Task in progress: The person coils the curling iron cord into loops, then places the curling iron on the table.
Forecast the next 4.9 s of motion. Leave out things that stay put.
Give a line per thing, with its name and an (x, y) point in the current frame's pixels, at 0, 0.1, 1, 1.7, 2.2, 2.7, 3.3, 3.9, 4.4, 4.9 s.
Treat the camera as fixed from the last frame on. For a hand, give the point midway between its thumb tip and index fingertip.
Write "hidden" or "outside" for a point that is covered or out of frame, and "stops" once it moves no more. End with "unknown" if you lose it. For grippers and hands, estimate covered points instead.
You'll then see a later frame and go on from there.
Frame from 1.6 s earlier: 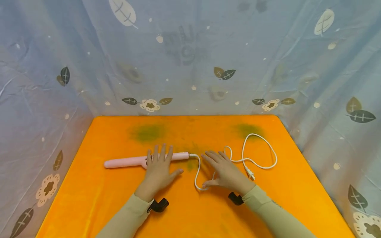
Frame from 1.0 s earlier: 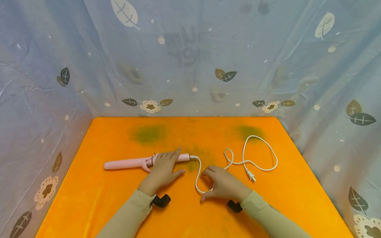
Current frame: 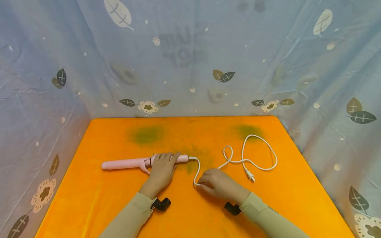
pink curling iron with white cord: (148, 162) (148, 162) (153, 172) (155, 164) (152, 157) (154, 162) (155, 168) (155, 168) (153, 162) (148, 157)
left hand: (179, 160) (179, 160) (186, 179) (189, 165) (184, 154) (186, 164) (188, 174) (189, 174) (185, 165) (180, 156)
right hand: (199, 188) (198, 187) (200, 163) (200, 164) (198, 176) (195, 183) (198, 170) (196, 164) (195, 169) (196, 173)

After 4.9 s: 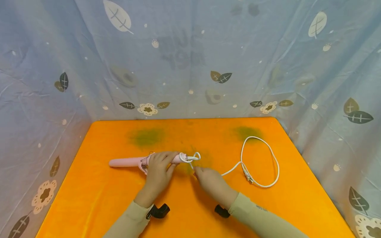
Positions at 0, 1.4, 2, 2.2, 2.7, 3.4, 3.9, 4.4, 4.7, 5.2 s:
pink curling iron with white cord: (147, 161) (151, 171) (153, 172) (154, 171) (153, 168) (150, 165) (149, 164) (150, 163) (151, 167) (154, 170)
left hand: (179, 160) (185, 175) (186, 179) (186, 179) (186, 174) (183, 167) (181, 165) (180, 164) (183, 169) (185, 175)
right hand: (196, 176) (195, 169) (193, 166) (192, 167) (191, 172) (194, 178) (193, 182) (195, 176) stops

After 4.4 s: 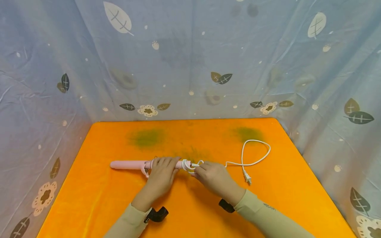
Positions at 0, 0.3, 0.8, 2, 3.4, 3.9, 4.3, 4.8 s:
pink curling iron with white cord: (150, 165) (151, 168) (154, 172) (156, 171) (157, 165) (158, 168) (159, 172) (162, 174)
left hand: (180, 165) (183, 170) (185, 176) (187, 178) (188, 166) (188, 172) (190, 179) (192, 184)
right hand: (196, 177) (195, 180) (196, 179) (194, 174) (195, 183) (195, 180) (196, 174) (194, 169)

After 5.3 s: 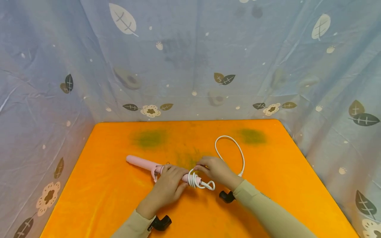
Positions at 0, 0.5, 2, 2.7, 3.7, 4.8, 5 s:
pink curling iron with white cord: (161, 170) (161, 169) (152, 162) (156, 169) (159, 177) (159, 171) (160, 170)
left hand: (190, 180) (188, 175) (183, 163) (187, 173) (191, 186) (189, 179) (189, 178)
right hand: (196, 171) (196, 174) (195, 183) (193, 179) (194, 174) stops

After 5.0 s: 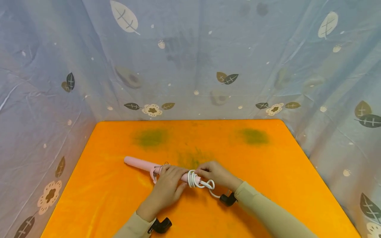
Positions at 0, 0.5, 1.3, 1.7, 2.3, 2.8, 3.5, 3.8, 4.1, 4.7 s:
pink curling iron with white cord: (161, 171) (160, 167) (160, 161) (160, 161) (158, 163) (158, 165) (159, 169) (164, 172) stops
left hand: (190, 178) (188, 170) (189, 162) (189, 161) (186, 164) (187, 168) (188, 174) (192, 183) (191, 182) (193, 179)
right hand: (196, 176) (194, 174) (196, 179) (196, 180) (195, 177) (193, 178) (200, 170) (195, 169) (193, 168) (199, 170)

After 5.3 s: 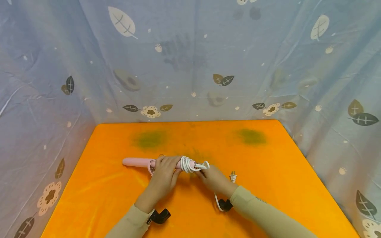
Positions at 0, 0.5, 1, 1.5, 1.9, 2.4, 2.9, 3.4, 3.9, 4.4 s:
pink curling iron with white cord: (158, 164) (155, 164) (152, 162) (151, 160) (151, 162) (157, 172) (164, 177) (163, 174) (163, 173) (162, 170)
left hand: (183, 164) (181, 163) (179, 160) (177, 156) (179, 161) (186, 176) (192, 185) (189, 182) (189, 180) (187, 176)
right hand: (195, 174) (200, 163) (212, 166) (200, 184) (191, 190) (193, 180) (195, 175) (192, 174) stops

